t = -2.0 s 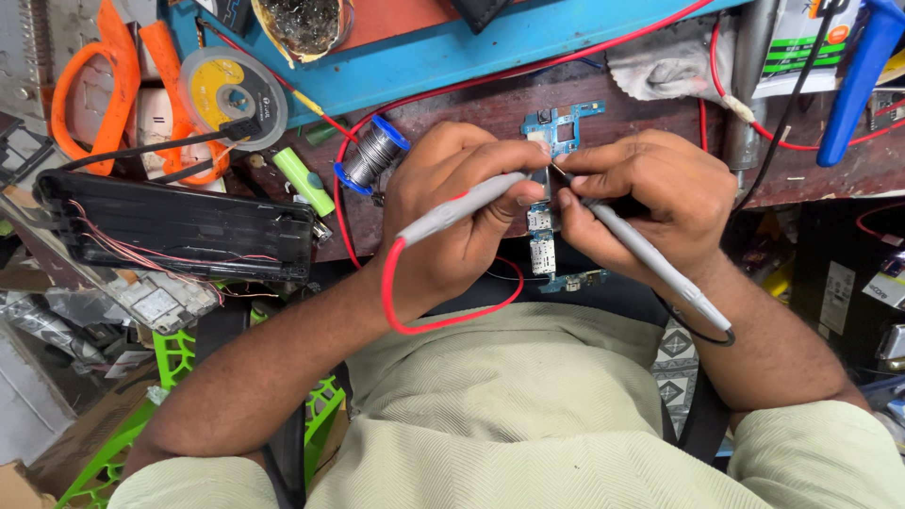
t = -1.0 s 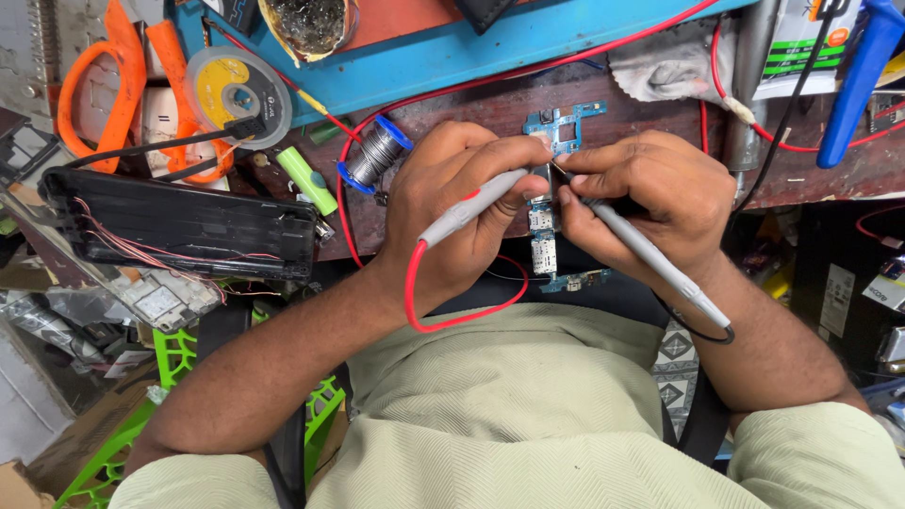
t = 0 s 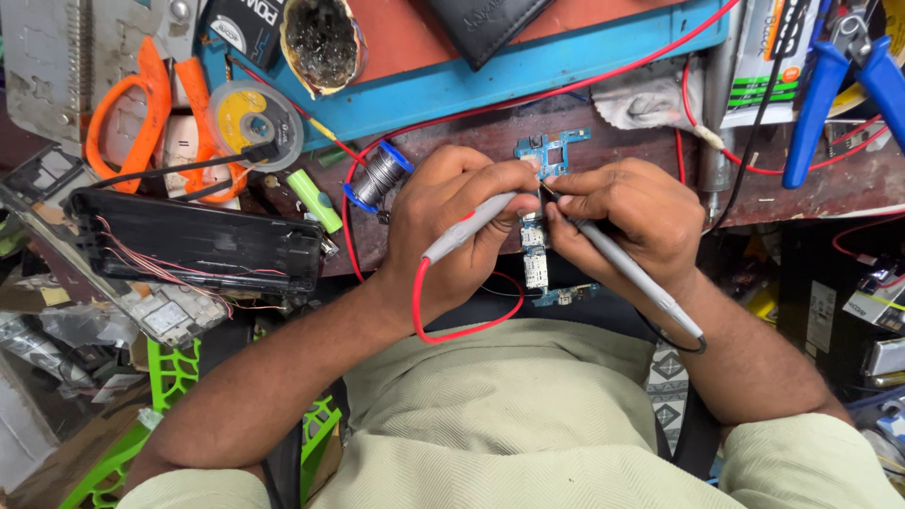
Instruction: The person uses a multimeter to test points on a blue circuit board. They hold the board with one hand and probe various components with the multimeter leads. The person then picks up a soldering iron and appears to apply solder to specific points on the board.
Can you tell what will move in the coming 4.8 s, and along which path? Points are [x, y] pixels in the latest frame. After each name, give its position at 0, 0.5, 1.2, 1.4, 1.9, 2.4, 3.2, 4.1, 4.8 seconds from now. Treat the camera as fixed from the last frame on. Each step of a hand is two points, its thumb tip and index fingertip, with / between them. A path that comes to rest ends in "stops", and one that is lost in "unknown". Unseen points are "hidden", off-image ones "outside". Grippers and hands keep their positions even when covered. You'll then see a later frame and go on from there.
grey multimeter probe with red lead: [468, 226] [470, 223] [464, 218] [464, 218] [469, 226] [481, 241] [477, 232] [448, 230] [456, 245]
grey multimeter probe with black lead: [632, 271] [632, 269] [629, 267] [628, 266] [626, 269] [616, 276] [614, 275] [698, 272] [654, 270]
left hand: [541, 210]/[529, 183] [541, 207]/[529, 181] [534, 203]/[529, 181] [536, 202]/[527, 178] [540, 207]/[529, 177] [543, 209]/[534, 177] [540, 205]/[535, 174] [504, 209]/[492, 145] [540, 237]/[533, 173]
right hand: [546, 212]/[570, 206] [547, 211]/[570, 206] [545, 212]/[568, 204] [545, 214]/[566, 202] [544, 207]/[567, 202] [543, 212]/[567, 202] [547, 207]/[569, 203] [670, 195]/[675, 177] [575, 200]/[601, 193]

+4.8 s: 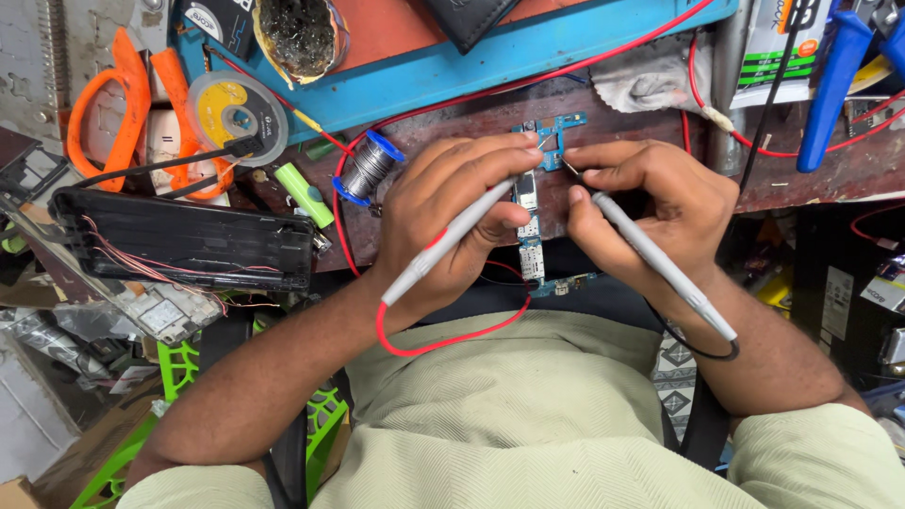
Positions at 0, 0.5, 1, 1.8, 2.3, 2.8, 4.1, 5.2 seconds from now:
grey multimeter probe with red lead: [450, 238] [466, 234] [468, 233] [468, 236] [469, 237] [470, 237] [463, 215] [453, 225]
grey multimeter probe with black lead: [658, 260] [651, 262] [651, 262] [651, 263] [648, 265] [641, 268] [642, 264] [645, 244]
left hand: [536, 227]/[530, 161] [547, 235]/[538, 170] [549, 228]/[540, 165] [552, 225]/[543, 169] [551, 220]/[541, 172] [549, 214]/[537, 174] [545, 207]/[540, 163] [532, 194]/[529, 140]
right hand: [576, 188]/[602, 180] [569, 193]/[596, 183] [570, 190]/[595, 181] [570, 190]/[597, 184] [566, 192]/[592, 186] [564, 195]/[587, 187] [564, 194]/[589, 187] [569, 174]/[589, 160]

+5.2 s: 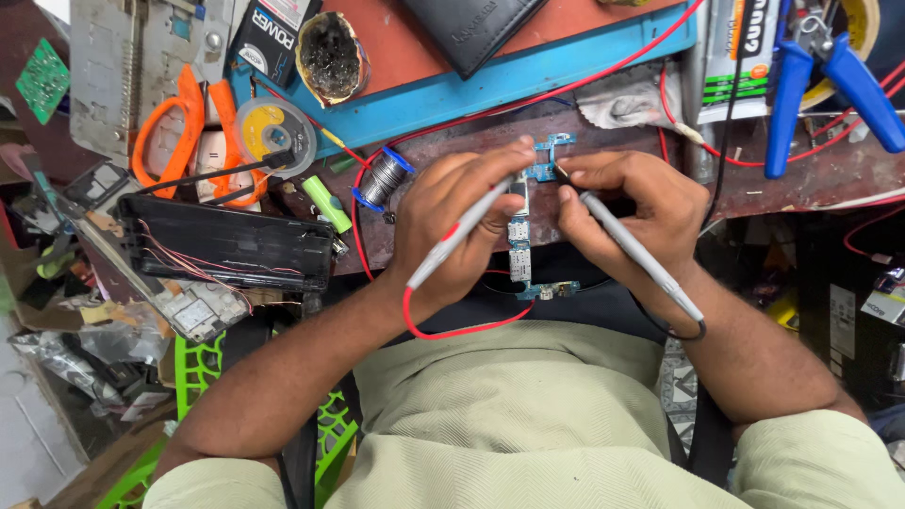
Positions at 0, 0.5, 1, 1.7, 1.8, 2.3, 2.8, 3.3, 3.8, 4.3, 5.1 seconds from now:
grey multimeter probe with red lead: [458, 233] [452, 249] [494, 298] [524, 397] [524, 393] [511, 229] [507, 221] outside hidden hidden hidden
grey multimeter probe with black lead: [636, 252] [629, 229] [585, 305] [570, 455] [570, 453] [583, 224] hidden hidden hidden hidden hidden
blue phone circuit board: [519, 222] [519, 222] [519, 222] [527, 185] [533, 186] outside outside stops
smartphone in black leather wallet case: [472, 28] [472, 28] [472, 28] [472, 28] [472, 28] [472, 28] [472, 28] [472, 28] outside [498, 41] [550, 168]
left hand: [528, 204]/[524, 158] [492, 220]/[498, 207] [550, 287]/[556, 283] [558, 397]/[543, 397] [556, 389]/[542, 391] [538, 234]/[538, 210] [517, 227]/[509, 213] [550, 248]/[563, 187] [513, 234]/[502, 237] [543, 230]/[503, 228] [478, 181]/[464, 111]
right hand: [563, 190]/[581, 178] [590, 162]/[611, 121] [534, 272]/[523, 254] [524, 254]/[518, 209] [535, 252]/[531, 208] outside [516, 306]/[536, 174] outside outside unknown

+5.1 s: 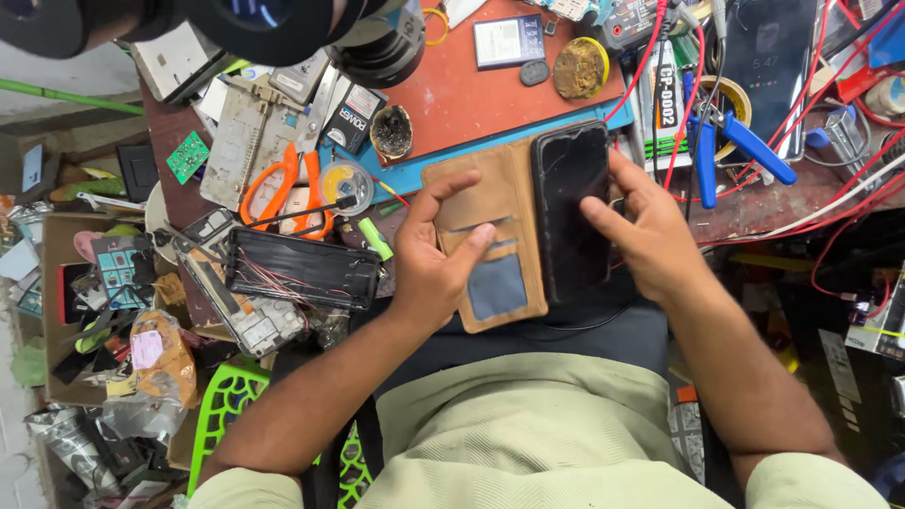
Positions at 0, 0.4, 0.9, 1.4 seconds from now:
smartphone in black leather wallet case: [544, 223] [535, 243] [520, 270] [558, 303]
left hand: [490, 231]/[478, 181] [520, 250]/[505, 215] [473, 219]/[505, 246] [531, 251]/[535, 264]
right hand: [593, 198]/[582, 150] [568, 248]/[579, 183] [556, 285]/[580, 226] [584, 293]/[571, 221]

